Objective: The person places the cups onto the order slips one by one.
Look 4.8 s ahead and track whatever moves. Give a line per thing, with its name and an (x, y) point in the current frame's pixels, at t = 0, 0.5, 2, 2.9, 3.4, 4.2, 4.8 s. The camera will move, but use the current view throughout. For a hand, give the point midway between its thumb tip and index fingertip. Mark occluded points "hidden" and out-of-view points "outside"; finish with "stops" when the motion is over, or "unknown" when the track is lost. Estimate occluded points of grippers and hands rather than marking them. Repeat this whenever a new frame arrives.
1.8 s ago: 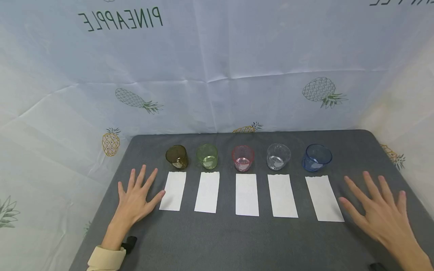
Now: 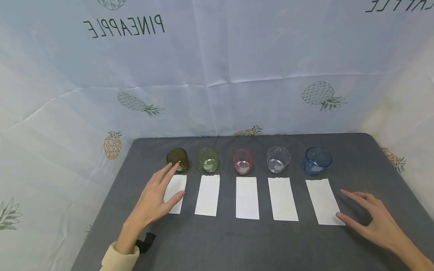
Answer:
left hand: (179, 180) (197, 164) (256, 141) (302, 143) (320, 152) (326, 155) (325, 155)
right hand: (344, 205) (345, 209) (339, 210) stops

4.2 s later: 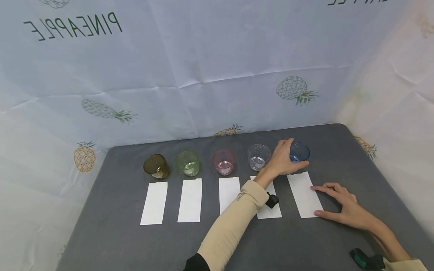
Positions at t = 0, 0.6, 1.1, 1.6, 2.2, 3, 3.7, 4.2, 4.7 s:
blue glass cup: (298, 153) (299, 153) (303, 154) (307, 157) (309, 166) (311, 180) (312, 186) stops
left hand: (303, 149) (302, 150) (307, 151) (312, 156) (315, 166) (317, 180) (318, 187) stops

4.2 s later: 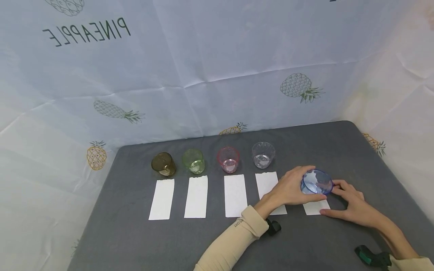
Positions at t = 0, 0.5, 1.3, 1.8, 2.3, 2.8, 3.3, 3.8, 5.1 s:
left hand: (323, 184) (323, 184) (322, 183) (307, 174) (285, 157) (270, 145) (267, 146) (268, 148) (268, 153)
right hand: (325, 203) (326, 203) (326, 203) (331, 198) (336, 192) (330, 185) (303, 187) (276, 195) (273, 199)

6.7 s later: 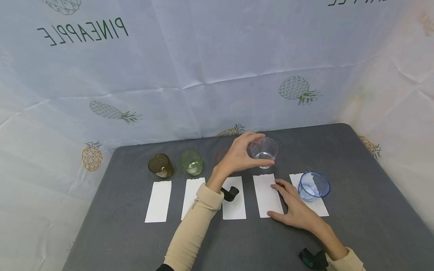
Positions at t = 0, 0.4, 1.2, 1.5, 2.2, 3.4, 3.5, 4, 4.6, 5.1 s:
clear glass cup: (263, 151) (262, 152) (270, 169) (271, 176) (268, 183) stops
left hand: (270, 150) (268, 152) (276, 171) (277, 178) (274, 185) stops

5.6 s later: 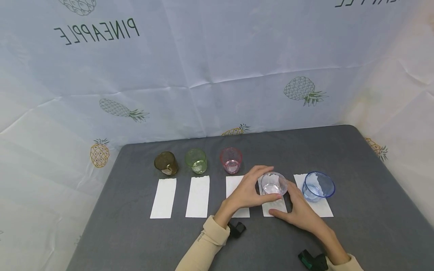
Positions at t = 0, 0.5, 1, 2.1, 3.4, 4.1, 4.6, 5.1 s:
left hand: (278, 184) (261, 171) (240, 164) (232, 152) (235, 159) (234, 158) (234, 156) (237, 160)
right hand: (275, 196) (276, 190) (269, 188) (230, 197) (239, 202) unknown

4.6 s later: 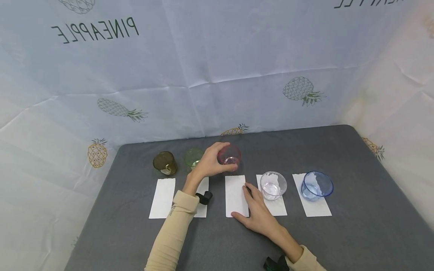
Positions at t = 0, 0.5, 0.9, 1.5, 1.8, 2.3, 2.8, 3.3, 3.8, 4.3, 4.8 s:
pink glass cup: (229, 157) (232, 160) (234, 165) (232, 170) (232, 174) (234, 178) (234, 184) stops
left hand: (233, 156) (237, 160) (239, 166) (236, 171) (236, 175) (238, 180) (239, 187) stops

